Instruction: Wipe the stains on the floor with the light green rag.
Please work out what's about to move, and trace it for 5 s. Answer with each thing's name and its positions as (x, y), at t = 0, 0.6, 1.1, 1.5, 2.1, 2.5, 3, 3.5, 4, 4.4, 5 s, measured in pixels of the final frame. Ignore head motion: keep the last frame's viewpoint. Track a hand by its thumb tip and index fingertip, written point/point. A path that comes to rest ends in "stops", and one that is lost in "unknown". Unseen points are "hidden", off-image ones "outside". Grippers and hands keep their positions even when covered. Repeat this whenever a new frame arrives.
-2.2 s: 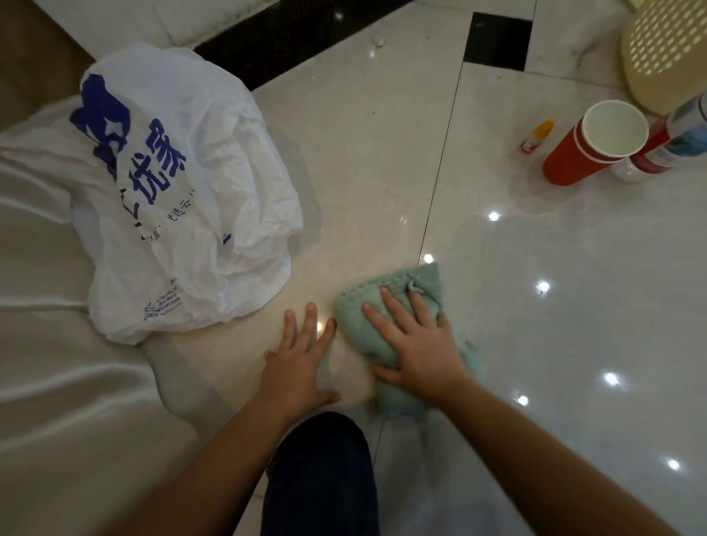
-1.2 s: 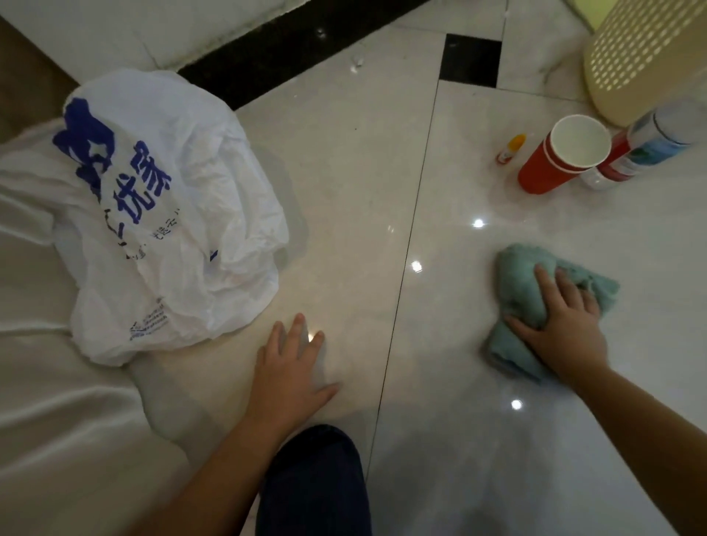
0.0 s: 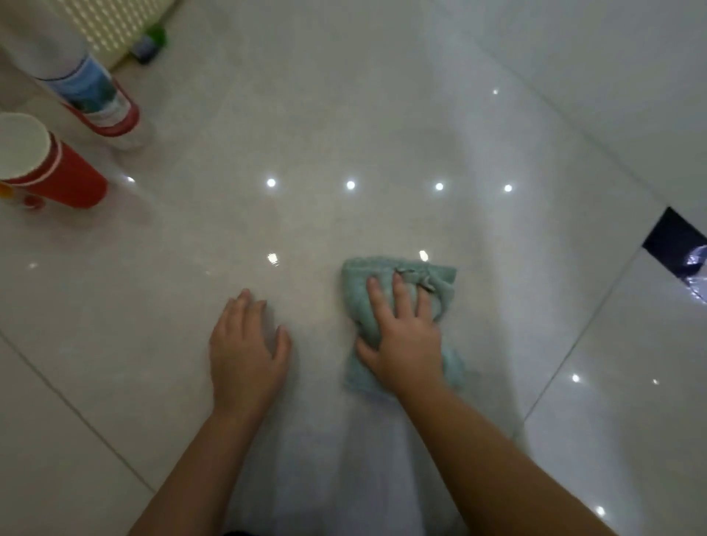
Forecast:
light green rag: (400, 324) (497, 319) hidden hidden hidden hidden hidden outside outside outside outside
left hand: (285, 332)/(266, 320) (346, 313)/(335, 299) unknown
right hand: (356, 341)/(371, 290) (479, 307)/(495, 253) unknown

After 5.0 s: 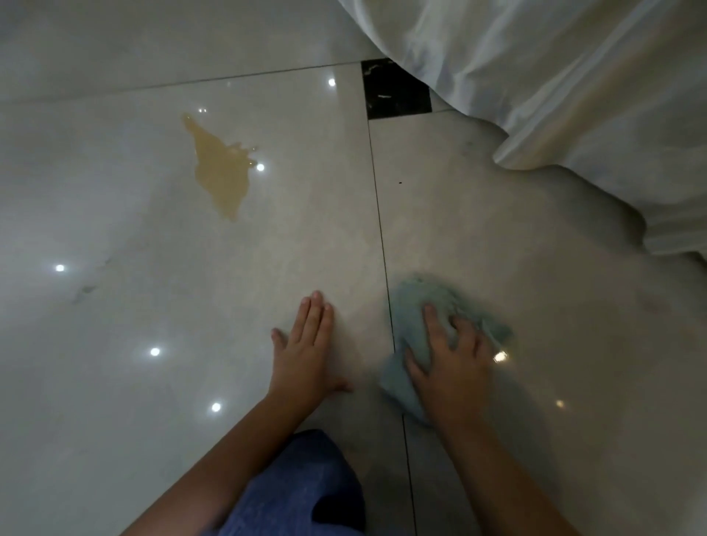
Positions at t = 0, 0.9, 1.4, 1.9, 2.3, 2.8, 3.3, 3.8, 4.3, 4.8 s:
light green rag: (434, 346) (334, 247) (320, 185) (269, 112) (206, 138) (273, 154) (258, 173) (210, 168) (240, 190) (240, 185)
left hand: (353, 381)/(322, 298) (232, 279)/(157, 225) (237, 270)/(169, 205) (236, 270)/(168, 210) (234, 270)/(161, 208) (235, 271)/(165, 210) (236, 270)/(158, 220) (236, 269)/(157, 218) (233, 268)/(156, 219) (231, 304)/(156, 270)
right hand: (409, 345)/(435, 307) (304, 254)/(316, 203) (301, 186)/(299, 144) (260, 119)/(240, 83) (196, 156)/(169, 141) (267, 167)/(240, 143) (246, 188)/(231, 160) (198, 177)/(156, 155) (237, 202)/(211, 186) (218, 206)/(203, 176)

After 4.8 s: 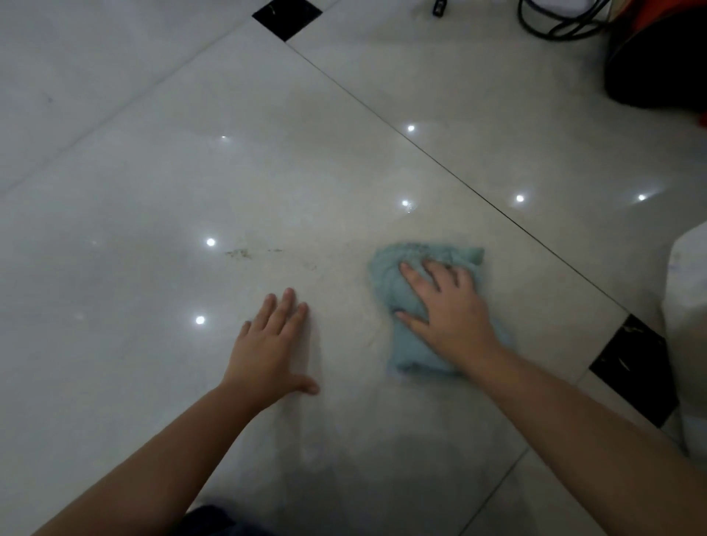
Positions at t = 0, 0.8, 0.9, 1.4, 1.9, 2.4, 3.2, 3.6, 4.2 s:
light green rag: (429, 307) (372, 276) (365, 274) (353, 284) (363, 236) (351, 227) (444, 266) (386, 317) (364, 261)
left hand: (322, 384)/(301, 294) (322, 381)/(301, 293) (323, 383)/(301, 294) (323, 383)/(302, 294) (323, 381)/(302, 295) (321, 381)/(302, 296) (321, 382)/(301, 294) (287, 385)/(242, 312) (271, 392)/(237, 312)
right hand: (397, 307)/(407, 267) (345, 279)/(345, 243) (343, 280)/(338, 244) (335, 290)/(321, 256) (336, 232)/(333, 191) (323, 226)/(316, 182) (420, 271)/(423, 236) (356, 324)/(358, 284) (336, 256)/(336, 212)

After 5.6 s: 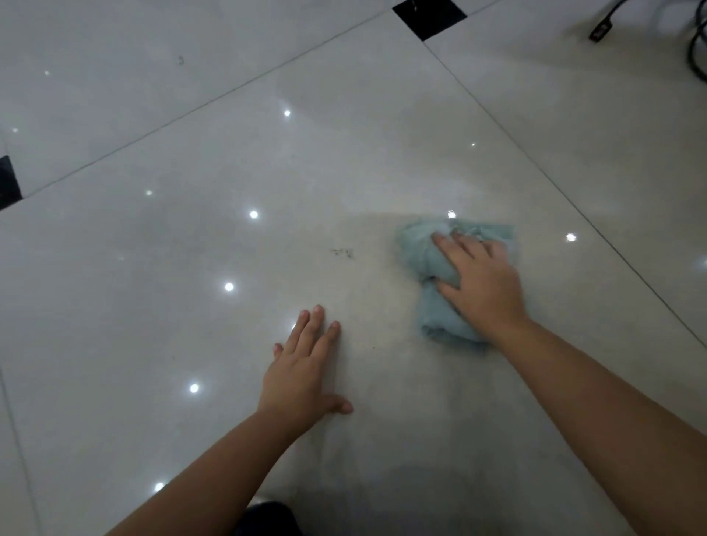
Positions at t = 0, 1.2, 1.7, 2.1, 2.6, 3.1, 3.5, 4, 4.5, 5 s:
light green rag: (456, 280) (421, 282) (363, 274) (382, 264) (345, 292) (365, 277) (373, 285) (374, 250) (439, 255) (433, 291)
left hand: (352, 402)/(332, 313) (329, 401)/(299, 303) (328, 400)/(300, 303) (327, 400)/(298, 303) (327, 397)/(297, 302) (326, 397)/(298, 303) (324, 396)/(298, 303) (325, 397)/(298, 304) (327, 398)/(295, 304) (329, 400)/(291, 305)
right hand: (433, 273)/(437, 234) (389, 274)/(394, 222) (331, 276)/(328, 227) (356, 257)/(346, 220) (332, 297)/(316, 274) (345, 273)/(335, 247) (352, 274)/(346, 244) (354, 236)/(352, 204) (426, 240)/(431, 209) (414, 283)/(417, 243)

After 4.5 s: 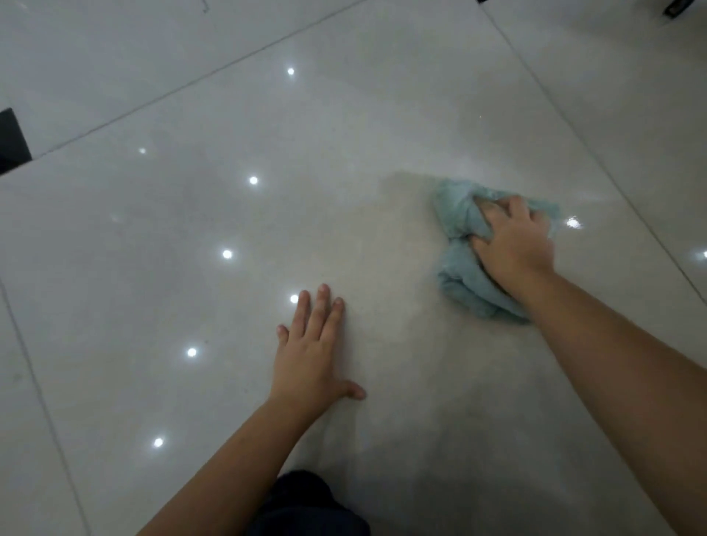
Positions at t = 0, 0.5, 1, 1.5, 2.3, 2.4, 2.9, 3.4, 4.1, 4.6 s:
light green rag: (486, 249) (479, 286) (390, 332) (345, 328) (466, 290) (428, 319) (639, 365) (579, 390) (429, 347) (415, 401)
left hand: (367, 390)/(335, 292) (369, 391)/(331, 293) (299, 380)/(264, 314) (291, 385)/(255, 320) (271, 383)/(219, 322) (287, 368)/(239, 308) (434, 399)/(404, 339) (428, 383)/(393, 343) (328, 373)/(290, 343) (311, 374)/(261, 348)
right hand: (475, 232)/(481, 199) (460, 276)/(464, 235) (372, 342)/(367, 296) (321, 340)/(320, 301) (451, 275)/(484, 242) (393, 311)/(418, 269) (612, 348)/(650, 320) (546, 373)/(562, 338) (393, 363)/(403, 307) (377, 420)/(383, 355)

